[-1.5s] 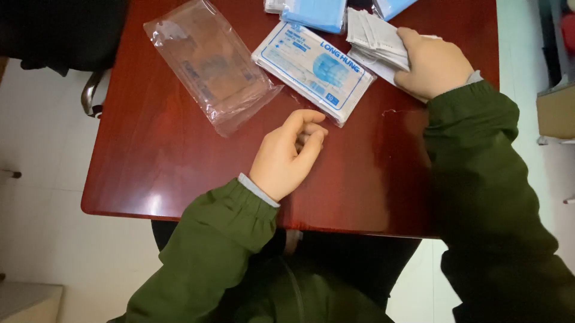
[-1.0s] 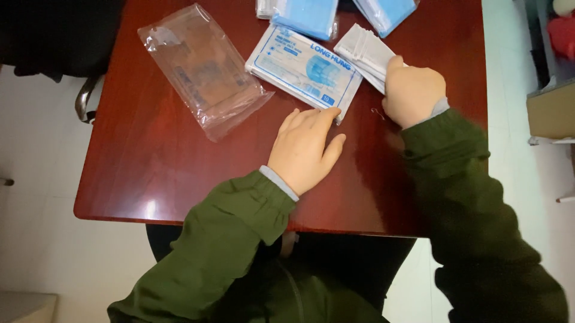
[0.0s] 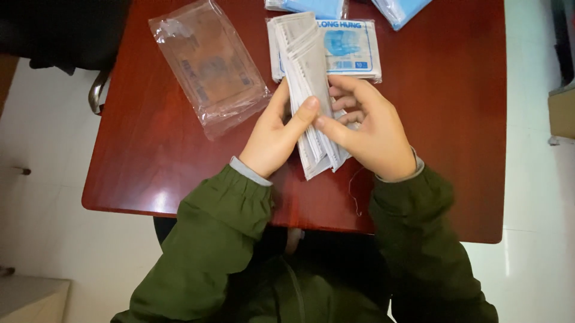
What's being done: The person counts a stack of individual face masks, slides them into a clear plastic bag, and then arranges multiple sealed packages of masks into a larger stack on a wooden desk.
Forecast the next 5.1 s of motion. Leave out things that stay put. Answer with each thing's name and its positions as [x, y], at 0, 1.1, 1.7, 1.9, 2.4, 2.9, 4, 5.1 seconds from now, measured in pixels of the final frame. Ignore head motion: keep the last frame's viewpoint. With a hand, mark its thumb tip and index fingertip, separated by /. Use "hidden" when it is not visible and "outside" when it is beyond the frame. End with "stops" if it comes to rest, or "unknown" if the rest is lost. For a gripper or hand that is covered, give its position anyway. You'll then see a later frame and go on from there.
stack of grey-white face masks: [308, 94] [315, 98] [318, 97] [322, 98] [324, 99] [329, 97] [332, 100] [332, 102]
left hand: [313, 99]/[309, 67] [313, 99]/[295, 70] [329, 126]/[298, 72] [311, 110]/[306, 76] [324, 133]/[301, 81] [313, 115]/[304, 82] [314, 129]/[311, 81] [328, 130]/[308, 82]
right hand: [316, 121]/[327, 80] [357, 103]/[370, 55] [319, 116]/[330, 86] [347, 103]/[357, 62] [328, 108]/[332, 85] [355, 98]/[346, 104] [356, 111]/[357, 88] [345, 106]/[342, 78]

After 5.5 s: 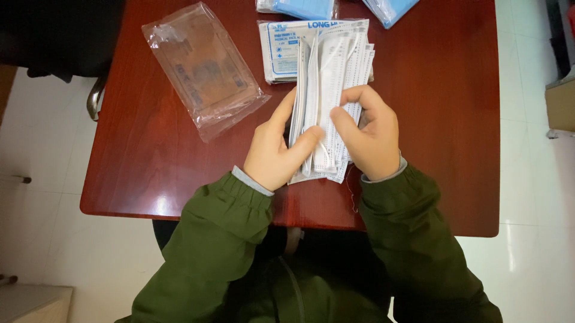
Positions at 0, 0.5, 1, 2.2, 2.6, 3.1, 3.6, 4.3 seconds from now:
stack of grey-white face masks: [328, 102] [329, 102] [334, 103] [337, 102] [335, 103] [323, 100] [353, 100] [358, 105]
left hand: [324, 132]/[304, 85] [330, 134]/[301, 85] [310, 121]/[308, 89] [314, 142]/[307, 93] [319, 126]/[311, 96] [318, 139]/[317, 88] [343, 125]/[333, 68] [344, 126]/[330, 85]
right hand: [337, 110]/[337, 100] [350, 104]/[333, 102] [338, 106]/[346, 109] [349, 102]/[362, 86] [335, 111]/[345, 98] [311, 138]/[382, 71] [345, 144]/[380, 82] [337, 139]/[360, 102]

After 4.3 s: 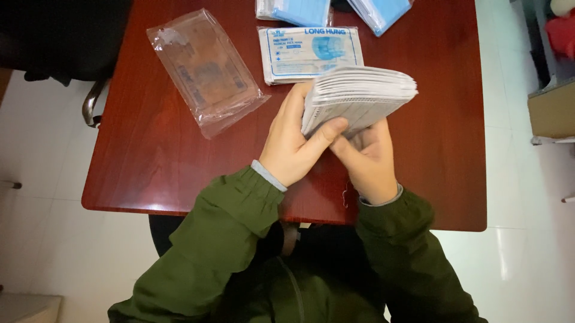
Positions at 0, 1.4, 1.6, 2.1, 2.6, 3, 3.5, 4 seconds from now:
stack of grey-white face masks: [352, 102] [376, 96] [374, 97] [368, 101] [357, 109] [348, 98] [330, 109] [321, 126]
clear plastic bag: [206, 72] [206, 72] [204, 67] [205, 68] [201, 69] [235, 68] [231, 57] [210, 75]
left hand: [340, 120]/[326, 83] [251, 97]/[255, 82] [239, 118]/[231, 94] [231, 110]/[230, 101] [252, 101]/[250, 105] [296, 95]/[292, 97] [285, 94]/[290, 94] [255, 79]/[274, 60]
right hand: [332, 135]/[354, 101] [344, 114]/[362, 95] [345, 112]/[363, 92] [342, 114]/[355, 96] [336, 113]/[348, 100] [341, 112]/[322, 86] [316, 108]/[322, 106] [318, 138]/[315, 109]

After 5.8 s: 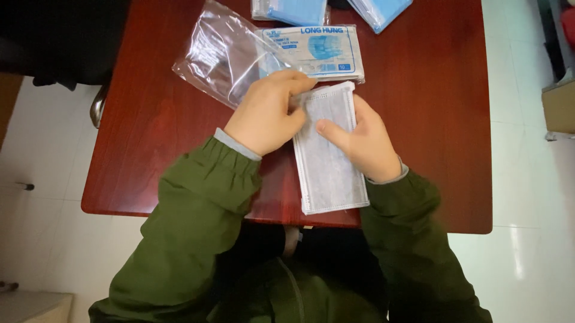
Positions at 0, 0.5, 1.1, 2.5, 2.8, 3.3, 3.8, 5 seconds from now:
stack of grey-white face masks: [329, 148] [327, 146] [322, 138] [313, 145] [310, 145] [300, 120] [321, 98] [312, 61]
clear plastic bag: [241, 61] [260, 38] [295, 35] [321, 40] [313, 42] [291, 47] [324, 59] [308, 48]
left hand: [296, 108]/[316, 82] [310, 98]/[337, 79] [319, 100]/[306, 79] [324, 109]/[309, 107] [319, 103]/[301, 107] [305, 87]/[283, 83] [294, 89]/[307, 82] [283, 98]/[290, 76]
right hand: [310, 118]/[327, 108] [316, 118]/[322, 111] [316, 103]/[332, 102] [353, 95]/[365, 81] [349, 94]/[350, 95] [312, 126]/[305, 120] [339, 103]/[338, 113] [348, 101]/[341, 106]

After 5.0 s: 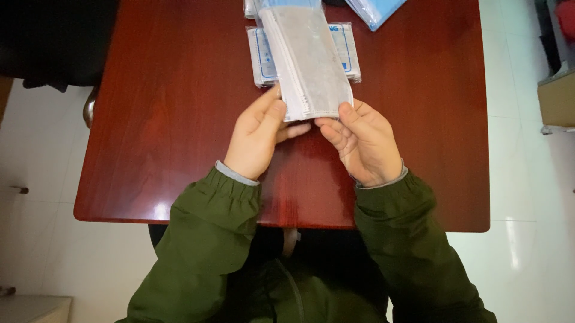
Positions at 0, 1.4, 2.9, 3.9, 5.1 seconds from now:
stack of grey-white face masks: [307, 63] [296, 59] [314, 157] [312, 170] [305, 164]
clear plastic bag: [304, 49] [296, 62] [316, 154] [314, 166] [306, 158]
left hand: [279, 101]/[285, 78] [305, 143]/[312, 116] [317, 101]/[320, 87] [322, 116]/[326, 91] [304, 94]/[298, 93]
right hand: [345, 103]/[337, 107] [323, 102]/[358, 77] [367, 82]/[373, 69] [333, 76]/[330, 79] [331, 77]/[335, 73]

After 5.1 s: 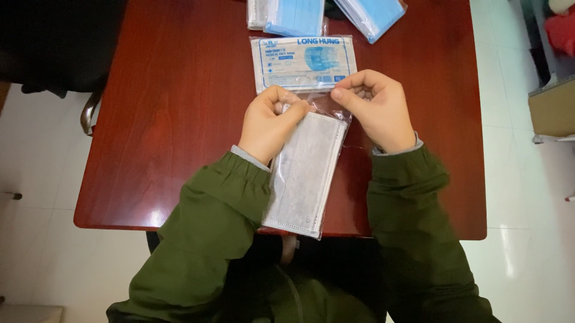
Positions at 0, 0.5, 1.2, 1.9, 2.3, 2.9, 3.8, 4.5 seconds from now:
stack of grey-white face masks: [305, 172] [303, 172] [306, 169] [306, 175] [315, 169] [305, 165] [300, 167] [297, 155]
clear plastic bag: [306, 167] [304, 167] [305, 166] [305, 174] [315, 169] [305, 165] [300, 166] [296, 155]
left hand: [304, 104]/[299, 103] [300, 100]/[292, 102] [308, 104]/[308, 101] [296, 112]/[303, 103] [281, 114]/[285, 114] [293, 113]/[272, 116] [305, 104]/[301, 119] [275, 83]/[286, 95]
right hand: [331, 89]/[335, 85] [322, 94]/[323, 94] [322, 105]/[323, 106] [329, 121]/[325, 108] [333, 109]/[339, 111] [364, 97]/[364, 102] [304, 118]/[312, 117] [332, 94]/[320, 93]

